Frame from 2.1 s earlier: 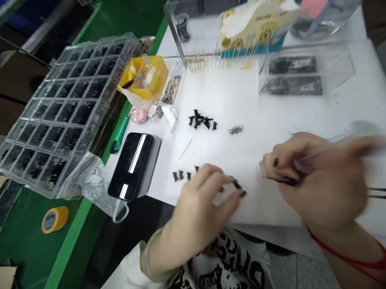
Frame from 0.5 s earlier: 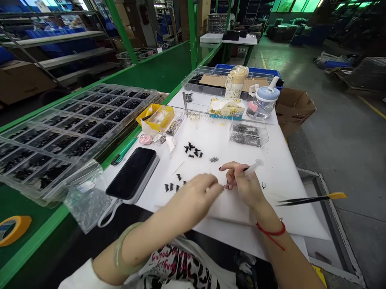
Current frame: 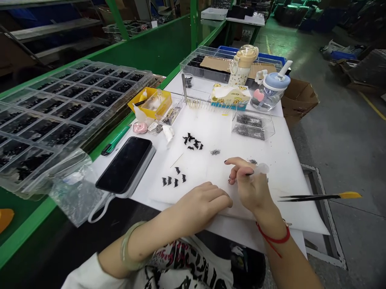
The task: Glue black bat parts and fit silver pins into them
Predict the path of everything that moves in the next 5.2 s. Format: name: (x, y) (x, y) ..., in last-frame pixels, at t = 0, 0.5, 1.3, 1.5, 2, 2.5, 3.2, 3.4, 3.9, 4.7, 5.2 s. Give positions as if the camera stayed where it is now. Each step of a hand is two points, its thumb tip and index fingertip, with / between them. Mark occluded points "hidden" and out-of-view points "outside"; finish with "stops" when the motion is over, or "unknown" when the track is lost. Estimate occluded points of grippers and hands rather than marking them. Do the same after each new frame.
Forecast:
clear glue syringe with orange needle: (253, 171) (255, 164) (280, 151) (270, 148) (276, 151) (276, 161) (269, 164) (262, 165) (258, 166) (257, 166) (268, 168)
black bat part: (217, 168) (230, 181) (227, 193) (229, 195) (217, 199) (218, 198) (222, 197) stops
left hand: (218, 201)/(229, 210) (223, 198)/(227, 207) (232, 196)/(230, 197) (230, 192)/(232, 200) (216, 201)/(222, 189) (214, 200)/(219, 194) (216, 198)/(219, 195) stops
right hand: (235, 164)/(225, 165) (233, 155)/(228, 160) (287, 140)/(264, 137) (270, 142)/(265, 143) (286, 143)/(271, 151) (302, 149)/(277, 166) (290, 149)/(266, 161) (289, 155)/(257, 159) (252, 140)/(252, 160) (261, 135)/(256, 166) unknown

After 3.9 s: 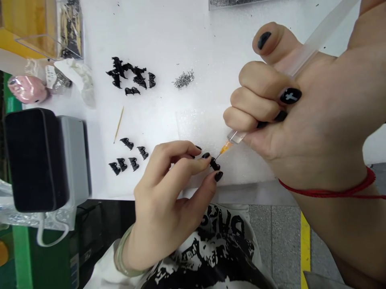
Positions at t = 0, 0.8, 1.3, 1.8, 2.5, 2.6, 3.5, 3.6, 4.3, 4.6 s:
clear glue syringe with orange needle: (291, 66) (290, 67) (333, 56) outside (283, 74) (281, 74) (279, 75) (278, 76) hidden hidden
black bat part: (215, 164) (215, 164) (215, 164) (214, 164) (214, 165) (214, 165) (213, 165) (213, 165) (208, 165) (117, 153)
left hand: (204, 167)/(209, 170) (204, 169)/(210, 169) (206, 169)/(210, 169) (202, 166)/(211, 170) (203, 168)/(210, 168) (202, 167)/(214, 167) (203, 169)/(210, 169) (202, 168)/(209, 169) (205, 170)/(209, 168) (111, 156)/(113, 147)

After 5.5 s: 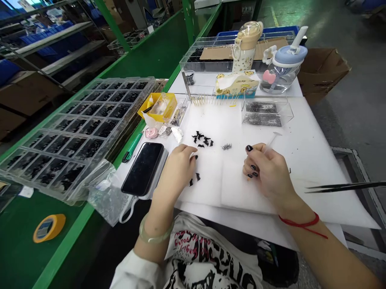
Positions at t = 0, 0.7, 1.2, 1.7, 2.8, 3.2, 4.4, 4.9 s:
clear glue syringe with orange needle: (267, 148) (265, 151) (302, 150) (290, 138) (282, 154) (280, 154) hidden (280, 155)
black bat part: (201, 145) (218, 162) (243, 187) stops
left hand: (196, 156)/(195, 151) (214, 162)/(214, 164) (241, 191)/(245, 189) (235, 189)/(244, 184) (235, 191)/(243, 188) stops
right hand: (244, 145)/(249, 156) (242, 147)/(245, 156) (275, 137)/(285, 157) (298, 126)/(290, 133) (320, 127)/(292, 151) (309, 123)/(281, 146) unknown

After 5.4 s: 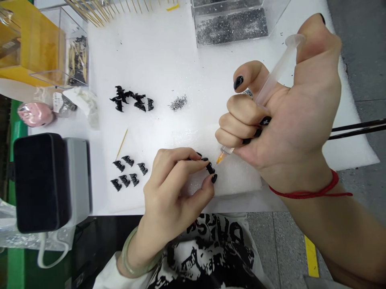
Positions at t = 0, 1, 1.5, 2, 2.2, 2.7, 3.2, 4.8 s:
clear glue syringe with orange needle: (263, 96) hidden hidden (211, 105) (208, 91) hidden (304, 43) (269, 125)
black bat part: (210, 169) (154, 155) stops
black bat part: hidden hidden (118, 106) (128, 102) (126, 110) (165, 136) (214, 167) (210, 167)
left hand: (203, 169)/(205, 168) (151, 161)/(151, 148) (111, 128)/(111, 106) (133, 104)/(125, 105) (121, 111)/(120, 117) (214, 173)/(220, 166) (206, 174)/(216, 161) (202, 173)/(204, 174)

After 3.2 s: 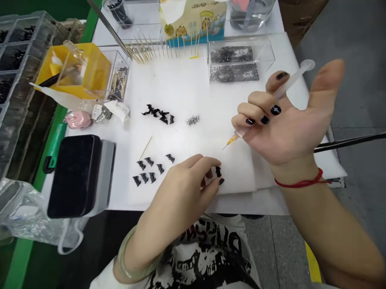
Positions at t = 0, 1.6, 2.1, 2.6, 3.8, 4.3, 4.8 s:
clear glue syringe with orange needle: (276, 96) (256, 139) hidden hidden hidden (265, 121) (263, 102)
left hand: (211, 176)/(220, 166) (209, 175)/(211, 175) (209, 173)/(211, 174) (207, 175)/(211, 176) (206, 176)/(211, 177) (207, 175)/(211, 177) (213, 177)/(216, 176)
right hand: (328, 44)/(294, 79) (282, 81)/(280, 134) unknown

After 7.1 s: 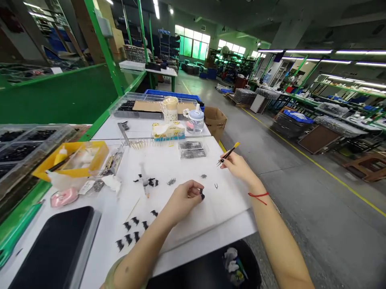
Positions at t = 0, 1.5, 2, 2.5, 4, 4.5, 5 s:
black tweezers with yellow end: (229, 153) (233, 166) (235, 166) (214, 164) hidden (216, 177) (216, 177)
tiny silver pin: hidden (216, 171) (216, 171) (197, 177) hidden (197, 185) (197, 186)
right hand: (220, 156)/(220, 154) (224, 170)/(225, 168) (223, 170)/(225, 169) (206, 172)/(208, 169) unknown

